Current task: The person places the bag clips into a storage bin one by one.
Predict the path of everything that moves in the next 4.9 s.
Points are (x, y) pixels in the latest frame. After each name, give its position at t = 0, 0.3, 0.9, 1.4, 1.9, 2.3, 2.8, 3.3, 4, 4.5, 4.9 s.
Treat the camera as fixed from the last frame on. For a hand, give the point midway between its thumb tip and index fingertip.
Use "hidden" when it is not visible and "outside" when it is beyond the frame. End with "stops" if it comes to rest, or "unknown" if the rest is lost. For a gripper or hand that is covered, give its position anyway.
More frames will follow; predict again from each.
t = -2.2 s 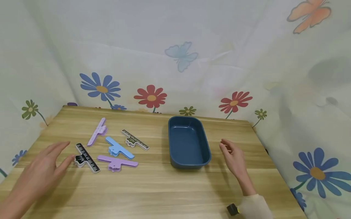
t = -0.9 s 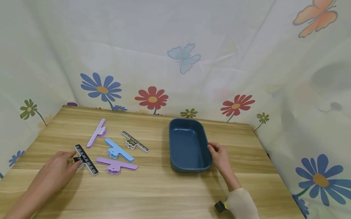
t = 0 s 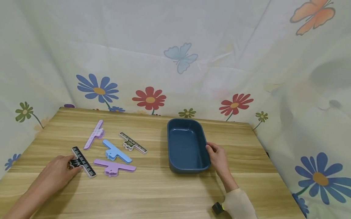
black piano-pattern bag clip: (83, 162) (83, 162) (83, 162) (79, 162) (76, 159) (77, 157) (77, 155) (82, 151) (92, 146) (99, 143) (107, 142)
left hand: (76, 160) (77, 160) (77, 160) (75, 159) (74, 153) (76, 149) (76, 146) (82, 142) (93, 138) (99, 136) (108, 135)

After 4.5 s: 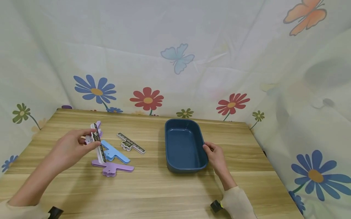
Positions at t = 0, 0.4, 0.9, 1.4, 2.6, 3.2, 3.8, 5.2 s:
black piano-pattern bag clip: (97, 143) (105, 142) (113, 142) (121, 141) (137, 140) (149, 142) (158, 143) (177, 146)
left hand: (97, 136) (106, 136) (115, 136) (122, 135) (137, 134) (149, 136) (158, 137) (177, 140)

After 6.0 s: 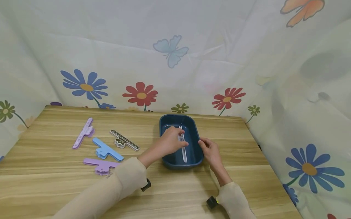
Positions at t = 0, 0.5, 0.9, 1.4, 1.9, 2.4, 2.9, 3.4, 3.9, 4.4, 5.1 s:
black piano-pattern bag clip: (182, 144) (186, 145) (188, 144) (190, 144) (190, 143) (190, 143) (188, 144) stops
left hand: (183, 138) (186, 139) (188, 139) (189, 139) (190, 139) (189, 139) (188, 142) (188, 137) (192, 133) (194, 127) (188, 119)

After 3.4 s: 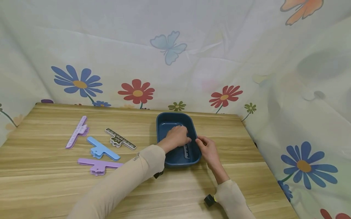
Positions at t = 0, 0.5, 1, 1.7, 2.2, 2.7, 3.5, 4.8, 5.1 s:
left hand: (186, 135) (190, 132) (192, 126) (186, 117) (171, 113) (154, 111) (135, 109) (109, 111) (109, 113)

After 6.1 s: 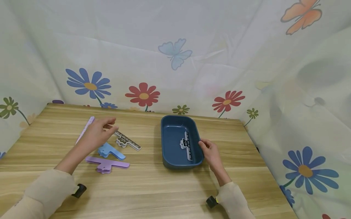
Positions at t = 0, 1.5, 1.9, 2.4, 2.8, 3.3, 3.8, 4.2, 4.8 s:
clear and olive piano-pattern bag clip: (126, 140) (126, 140) (125, 140) (126, 139) (126, 139) (126, 139) (123, 136) (117, 131) (113, 123)
left hand: (116, 122) (118, 137) (122, 141) (121, 144) (122, 145) (123, 143) (119, 135) (115, 130) (114, 121)

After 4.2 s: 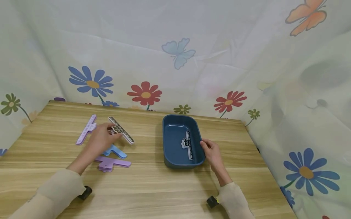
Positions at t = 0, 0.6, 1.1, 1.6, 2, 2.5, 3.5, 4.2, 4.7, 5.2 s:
clear and olive piano-pattern bag clip: (121, 130) (117, 122) (113, 114) (111, 106) (110, 101) (107, 95) (109, 96) (128, 103) (143, 109) (155, 116)
left hand: (117, 129) (116, 119) (112, 112) (109, 103) (108, 99) (104, 94) (108, 94) (126, 100) (141, 107) (152, 112)

